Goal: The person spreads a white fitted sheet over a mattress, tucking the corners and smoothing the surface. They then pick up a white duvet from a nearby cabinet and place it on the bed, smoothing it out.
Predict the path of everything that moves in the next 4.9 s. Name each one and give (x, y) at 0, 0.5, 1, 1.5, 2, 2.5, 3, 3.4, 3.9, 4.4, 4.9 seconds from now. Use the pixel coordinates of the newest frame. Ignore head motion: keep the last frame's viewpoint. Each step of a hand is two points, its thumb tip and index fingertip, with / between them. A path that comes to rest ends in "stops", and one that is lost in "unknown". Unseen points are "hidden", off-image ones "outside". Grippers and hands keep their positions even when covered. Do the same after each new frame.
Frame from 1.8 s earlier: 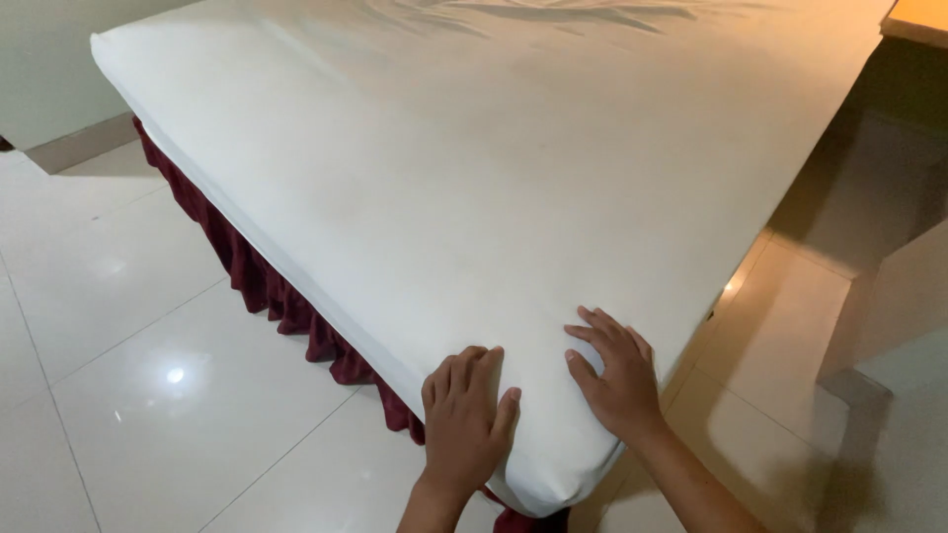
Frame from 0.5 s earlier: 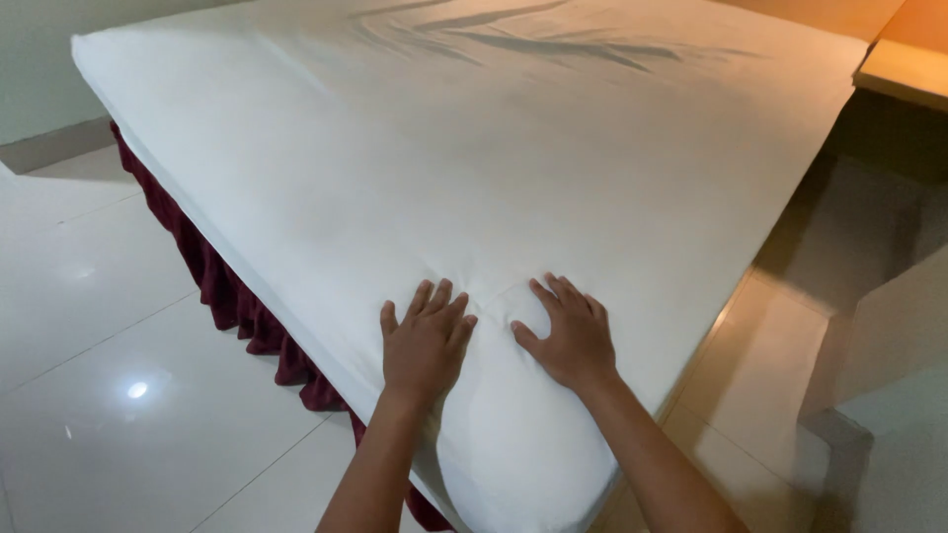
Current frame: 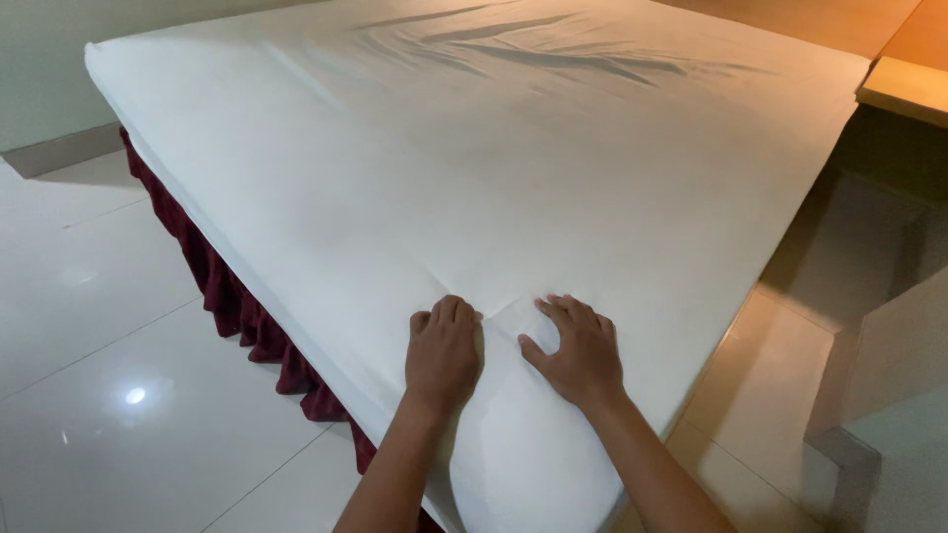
white fitted sheet: (492, 185) (482, 188) (477, 189) (465, 183) (495, 183) (520, 214) (519, 207) (528, 215) (517, 225) (501, 220) (514, 236)
left hand: (476, 322)/(474, 320) (476, 324)/(476, 324) (483, 321)/(477, 323) (486, 323)/(481, 317) (499, 326)/(493, 333) (501, 395)/(498, 394) (531, 450)/(512, 405) (523, 439)/(520, 434) (527, 419)/(515, 427) (537, 409)/(507, 429) (538, 401)/(504, 437)
right hand: (523, 343)/(540, 305) (527, 341)/(539, 308) (521, 328)/(534, 308) (503, 320)/(502, 299) (514, 314)/(515, 321) (527, 367)/(526, 376) (543, 424)/(548, 396) (545, 421)/(548, 413) (538, 420)/(545, 412) (554, 428)/(560, 420) (542, 400)/(556, 426)

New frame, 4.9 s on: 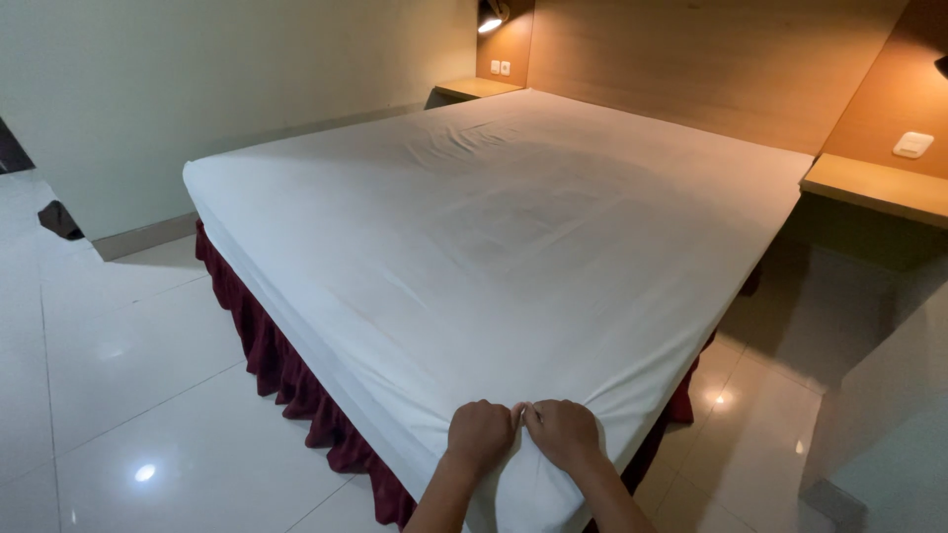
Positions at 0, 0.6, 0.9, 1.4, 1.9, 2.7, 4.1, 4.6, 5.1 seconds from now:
white fitted sheet: (504, 274) (500, 263) (490, 259) (485, 266) (474, 263) (510, 262) (486, 277) (485, 280) (490, 294)
left hand: (524, 406)/(497, 439) (520, 426)/(505, 438) (513, 423)/(502, 426) (506, 435)/(506, 428) (509, 434)/(506, 420) (512, 430)/(502, 417) (524, 449)/(513, 478) (523, 438)/(511, 468) (536, 478)/(520, 514)
right hand: (527, 405)/(540, 430) (530, 424)/(545, 436) (533, 419)/(541, 424) (536, 422)/(544, 427) (542, 418)/(551, 424) (542, 487)/(551, 462) (533, 458)/(542, 482) (533, 446)/(543, 479) (547, 492)/(555, 526)

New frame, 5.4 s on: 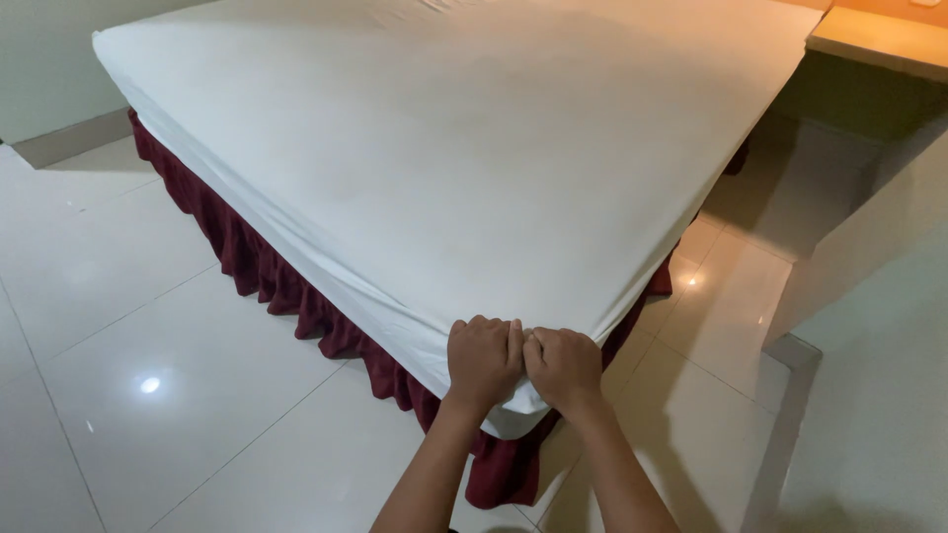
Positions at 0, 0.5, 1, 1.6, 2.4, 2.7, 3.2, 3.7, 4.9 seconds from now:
white fitted sheet: (467, 141) (475, 151) (449, 251) (459, 278) (456, 292) (452, 271) (446, 245) (454, 248) (463, 248)
left hand: (517, 323)/(513, 350) (515, 321)/(510, 349) (524, 326)/(511, 357) (514, 403)/(504, 382) (489, 422)/(494, 415) (485, 419)/(493, 416) (483, 424)/(489, 416) (486, 423)/(492, 412) (505, 436)/(502, 424)
right hand: (530, 337)/(539, 359) (529, 332)/(531, 348) (533, 335)/(541, 354) (551, 396)/(560, 402) (527, 423)/(530, 422) (533, 416)/(533, 420) (524, 420)/(523, 428) (523, 417)/(532, 415) (533, 425)/(529, 429)

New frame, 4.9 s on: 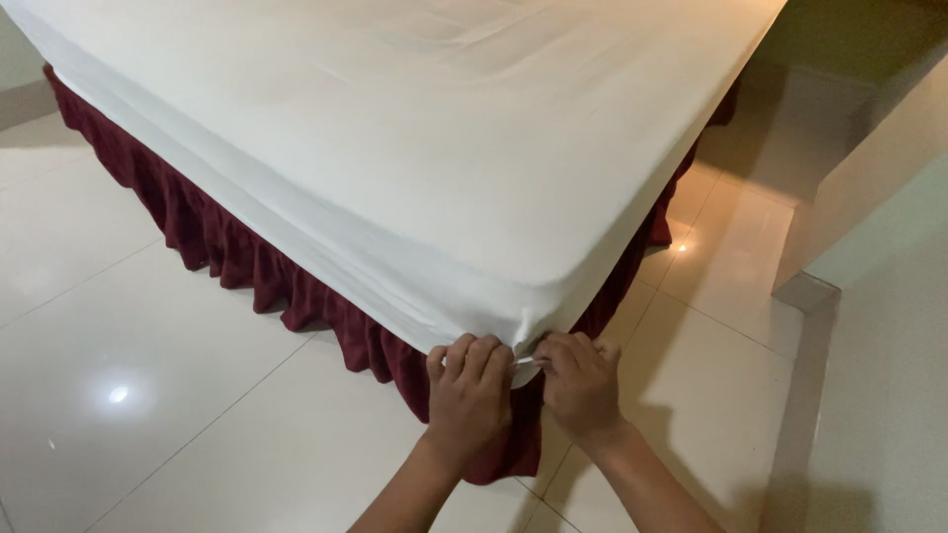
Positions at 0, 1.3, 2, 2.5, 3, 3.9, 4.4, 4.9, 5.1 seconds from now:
white fitted sheet: (444, 118) (442, 122) (374, 116) (322, 110) (347, 82) outside outside outside outside
left hand: (510, 362)/(506, 347) (490, 394)/(493, 379) (464, 307)/(441, 252) (354, 178)/(337, 145) (424, 174)/(437, 132) (418, 140)/(434, 103) (429, 162)/(429, 112) (406, 145)/(373, 104) (415, 142)/(380, 105)
right hand: (544, 351)/(540, 353) (533, 392)/(533, 380) (512, 302)/(516, 256) (433, 212)/(458, 154) (438, 182)/(460, 134) (438, 175)/(456, 126) (443, 186)/(461, 134) (486, 169)/(521, 127) (503, 148)/(533, 109)

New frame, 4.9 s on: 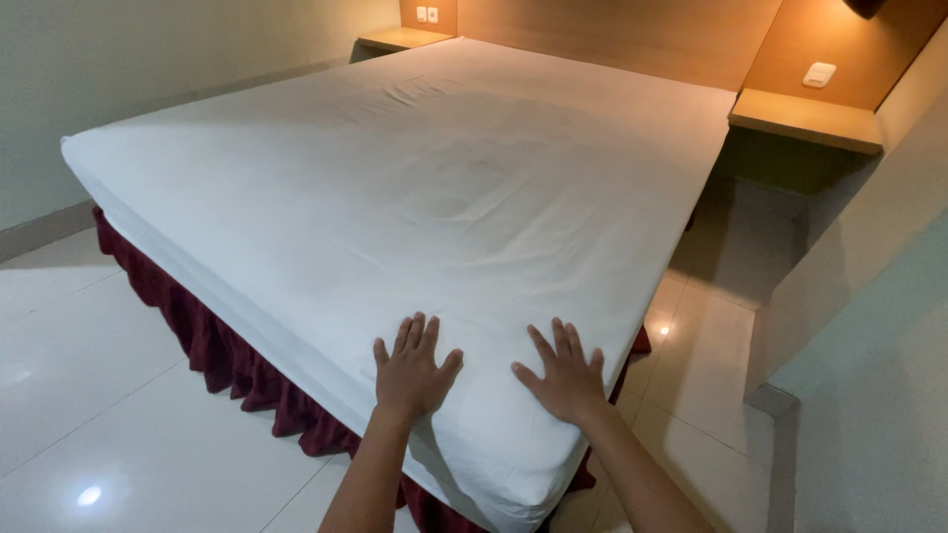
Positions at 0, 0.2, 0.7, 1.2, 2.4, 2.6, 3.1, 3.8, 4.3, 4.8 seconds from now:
white fitted sheet: (437, 222) (453, 208) (440, 203) (440, 199) (427, 194) (429, 173) (447, 171) (469, 193) (468, 197) (460, 193)
left hand: (459, 355)/(432, 319) (464, 349)/(436, 316) (467, 356)/(447, 315) (469, 324)/(445, 289) (468, 259)/(455, 235) (466, 246)/(453, 222) (478, 229)/(465, 204) (483, 236)/(475, 212) (483, 234)/(475, 210) (478, 231)/(472, 206)
right hand: (514, 369)/(534, 329) (524, 350)/(541, 314) (509, 377)/(519, 334) (487, 332)/(506, 293) (475, 263)/(487, 236) (474, 252)/(487, 223) (493, 237)/(499, 211) (498, 250)/(508, 225) (497, 248)/(508, 226) (492, 244)/(506, 224)

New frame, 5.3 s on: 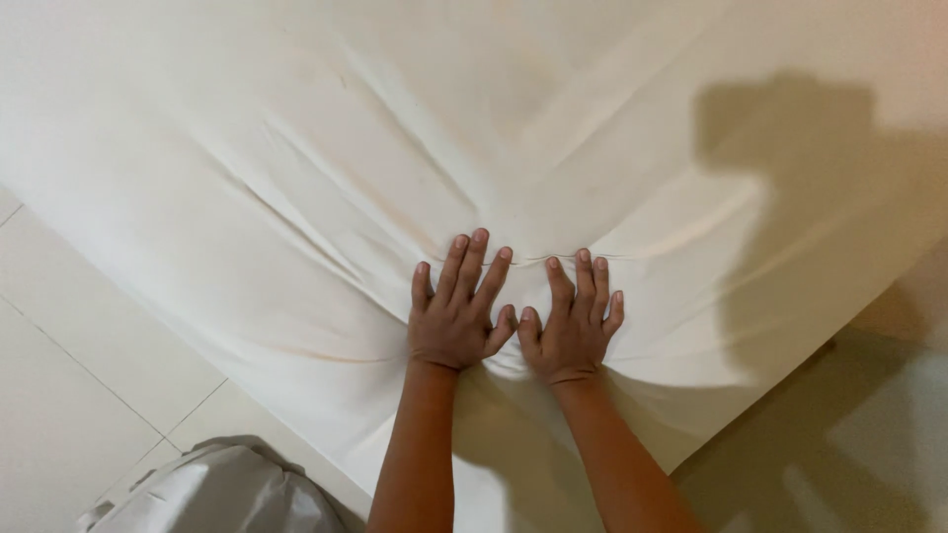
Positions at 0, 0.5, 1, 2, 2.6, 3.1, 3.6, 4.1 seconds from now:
white fitted sheet: (481, 185) (488, 158) (491, 167) (541, 223) (556, 198) (548, 225) (547, 223) (511, 264)
left hand: (506, 299)/(503, 244) (510, 302)/(509, 248) (499, 306)/(498, 251) (525, 308)/(512, 280) (527, 313)/(521, 306) (583, 425)/(548, 393) (571, 435)/(569, 429) (572, 486)/(567, 464)
right hand: (530, 307)/(557, 260) (531, 310)/(562, 266) (521, 315)/(552, 272) (571, 298)/(574, 297) (590, 307)/(594, 306) (620, 419)/(616, 393) (622, 413)/(618, 412) (620, 438)/(609, 421)

